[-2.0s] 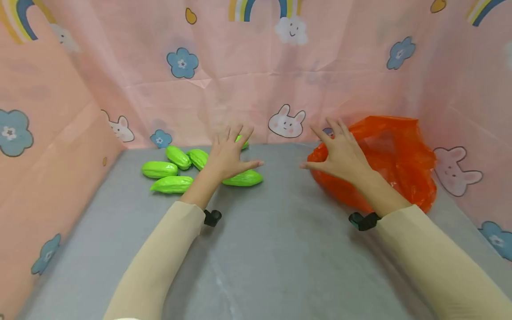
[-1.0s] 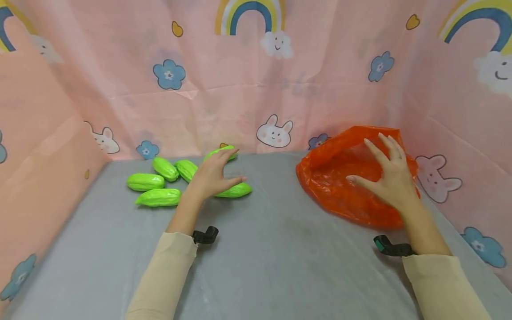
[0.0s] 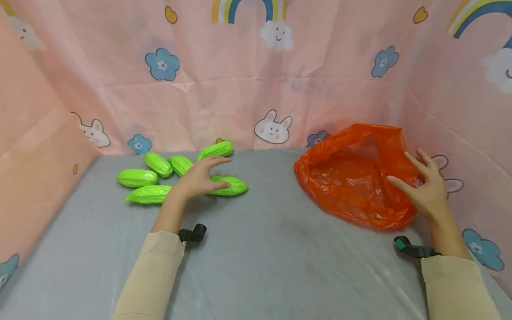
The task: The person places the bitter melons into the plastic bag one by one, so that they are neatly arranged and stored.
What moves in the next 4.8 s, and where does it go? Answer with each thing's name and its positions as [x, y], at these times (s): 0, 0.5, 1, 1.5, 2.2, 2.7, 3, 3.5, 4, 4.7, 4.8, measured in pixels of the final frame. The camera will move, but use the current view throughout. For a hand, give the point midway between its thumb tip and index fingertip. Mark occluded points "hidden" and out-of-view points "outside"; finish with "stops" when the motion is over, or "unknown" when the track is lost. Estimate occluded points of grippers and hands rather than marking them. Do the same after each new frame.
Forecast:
green bitter melon: [227, 186] [227, 186] [228, 185] [230, 183] [231, 180] [231, 176] [232, 172] [233, 165] [257, 149] [280, 134] [281, 134]
red plastic bag: [358, 177] [358, 177] [358, 177] [349, 175] [339, 174] stops
left hand: [239, 172] [237, 181] [237, 184] [239, 181] [239, 179] [240, 172] [243, 167] [245, 156] [267, 139] [284, 122] [285, 124]
right hand: [404, 164] [404, 170] [402, 175] [400, 172] [389, 171] [377, 172] stops

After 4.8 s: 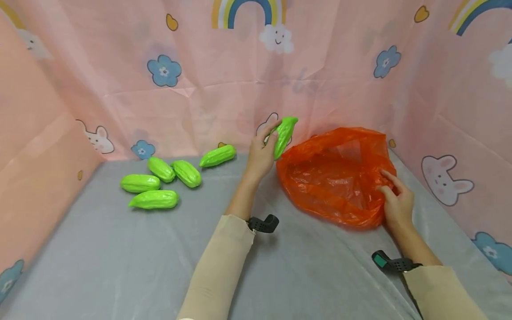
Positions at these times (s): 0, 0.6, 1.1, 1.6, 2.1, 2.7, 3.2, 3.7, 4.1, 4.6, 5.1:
green bitter melon: [282, 137] [290, 142] [298, 150] [302, 159] [304, 166] [302, 170] stops
left hand: [286, 127] [298, 134] [306, 142] [310, 151] [312, 157] [312, 161] [313, 167] [317, 172] [315, 173] [313, 169] [314, 167]

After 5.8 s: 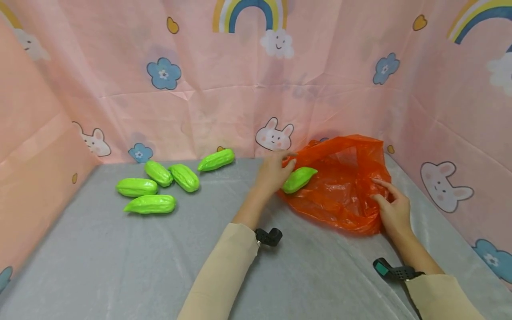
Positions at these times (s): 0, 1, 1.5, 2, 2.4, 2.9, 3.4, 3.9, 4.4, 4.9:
green bitter melon: [217, 160] [217, 160] [217, 160] [217, 160] [218, 159] [218, 159] [222, 158] [227, 161] [233, 166] [235, 166]
left hand: [303, 158] [263, 153] [250, 149] [238, 148] [229, 149] [228, 152] [229, 157] [232, 157] [240, 159] [235, 158]

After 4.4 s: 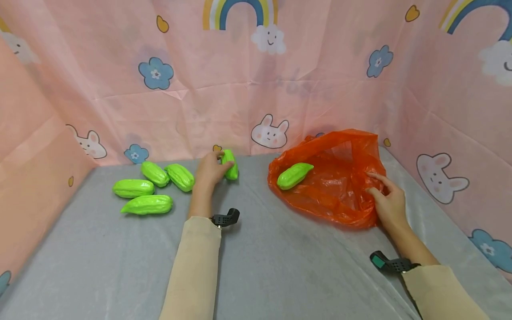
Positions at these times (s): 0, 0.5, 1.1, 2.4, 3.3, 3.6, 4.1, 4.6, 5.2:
green bitter melon: [229, 164] [231, 164] [235, 168] [239, 165] [244, 162] [247, 159] [256, 157] [263, 154] [279, 155]
left hand: [236, 157] [231, 156] [242, 160] [250, 163] [256, 162] [258, 158] [268, 155] [275, 154] [291, 156]

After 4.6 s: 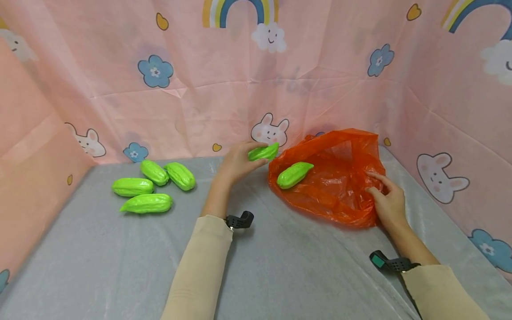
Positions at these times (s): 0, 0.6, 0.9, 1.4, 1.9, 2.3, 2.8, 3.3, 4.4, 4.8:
green bitter melon: [263, 153] [279, 155] [291, 159] [307, 166] [323, 175] [332, 181] [326, 184] [325, 184] [317, 181] [316, 181]
left hand: [275, 153] [291, 155] [302, 160] [320, 166] [337, 175] [347, 181] [341, 183] [339, 184] [332, 178] [334, 178]

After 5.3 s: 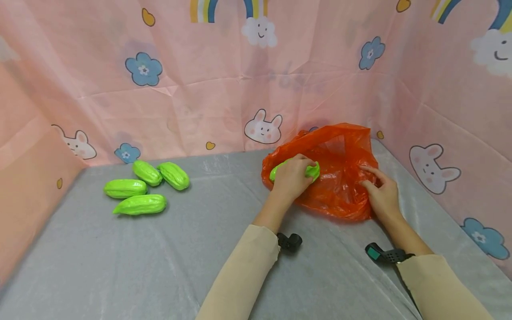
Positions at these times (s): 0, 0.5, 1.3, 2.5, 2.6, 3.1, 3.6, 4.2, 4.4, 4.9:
green bitter melon: [141, 204] [141, 204] [141, 204] [141, 204] [141, 204] [141, 204] [142, 201] [169, 188] [187, 184] [196, 187]
left hand: [322, 172] [320, 173] [310, 169] [203, 183] [195, 182] [179, 188] [174, 198] [186, 172] [193, 168] [200, 173]

